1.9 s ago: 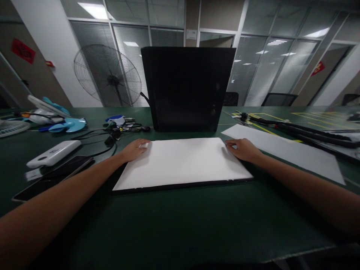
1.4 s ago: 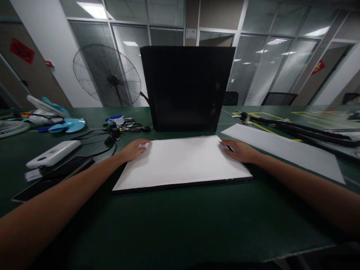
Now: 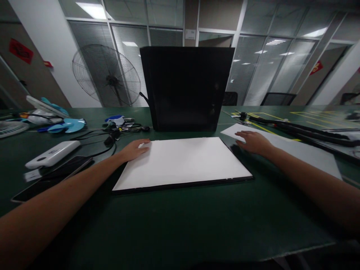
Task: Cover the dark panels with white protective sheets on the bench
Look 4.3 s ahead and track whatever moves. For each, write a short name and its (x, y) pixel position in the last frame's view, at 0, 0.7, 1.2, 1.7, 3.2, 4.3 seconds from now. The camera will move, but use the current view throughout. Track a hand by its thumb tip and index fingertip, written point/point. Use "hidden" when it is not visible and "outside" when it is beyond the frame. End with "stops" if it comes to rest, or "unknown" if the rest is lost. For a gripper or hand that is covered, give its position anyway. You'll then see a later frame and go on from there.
translucent white sheet: (277, 146) (282, 146) (235, 155) (216, 158) (189, 160) (183, 161)
right hand: (236, 143)/(235, 135) (247, 140)/(250, 141) (211, 169)/(211, 167) (217, 151)/(218, 153) (215, 158)/(209, 149) (224, 152)/(219, 144)

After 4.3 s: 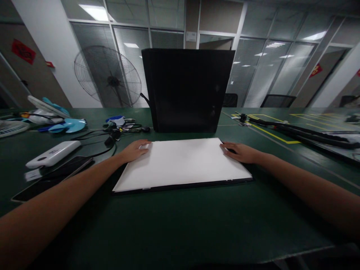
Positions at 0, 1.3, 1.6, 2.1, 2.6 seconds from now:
translucent white sheet: (184, 161) (183, 161) (184, 161) (183, 156) (185, 144)
stack of white sheets: hidden (184, 163) (184, 162) (183, 158) (185, 145)
dark flat display panel: (183, 186) (183, 186) (183, 186) (183, 186) (185, 159)
left hand: (148, 150)/(151, 144) (150, 149)/(152, 144) (150, 149)/(152, 144) (149, 146)/(151, 144) (138, 134)/(150, 143)
right hand: (224, 153)/(219, 146) (216, 186)/(200, 164) (217, 185)/(203, 180) (224, 179)/(214, 175) (230, 150)/(222, 146)

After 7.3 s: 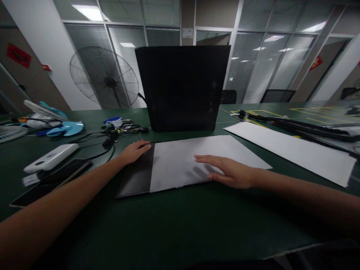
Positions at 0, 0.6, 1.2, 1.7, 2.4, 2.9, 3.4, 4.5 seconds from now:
translucent white sheet: (202, 158) (188, 163) (182, 163) (154, 171) (154, 171) (154, 171) (154, 171) hidden
translucent white sheet: hidden hidden (286, 146) (284, 146) (223, 151) (218, 159) (203, 161) (185, 166)
right hand: (209, 177)/(196, 160) (210, 164)/(206, 162) (228, 141)/(225, 138) (244, 138)/(246, 139) (215, 164)/(213, 164) (210, 174)/(199, 165) (211, 165)/(207, 162) (216, 157)/(212, 156)

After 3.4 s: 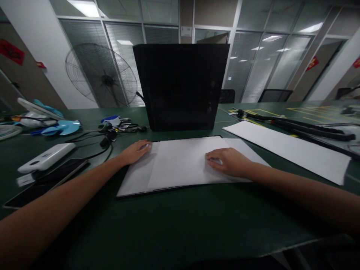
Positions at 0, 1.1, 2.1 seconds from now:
translucent white sheet: (201, 160) (184, 165) (183, 162)
right hand: (209, 163)/(206, 161) (215, 155)/(210, 155) (213, 157)/(211, 157)

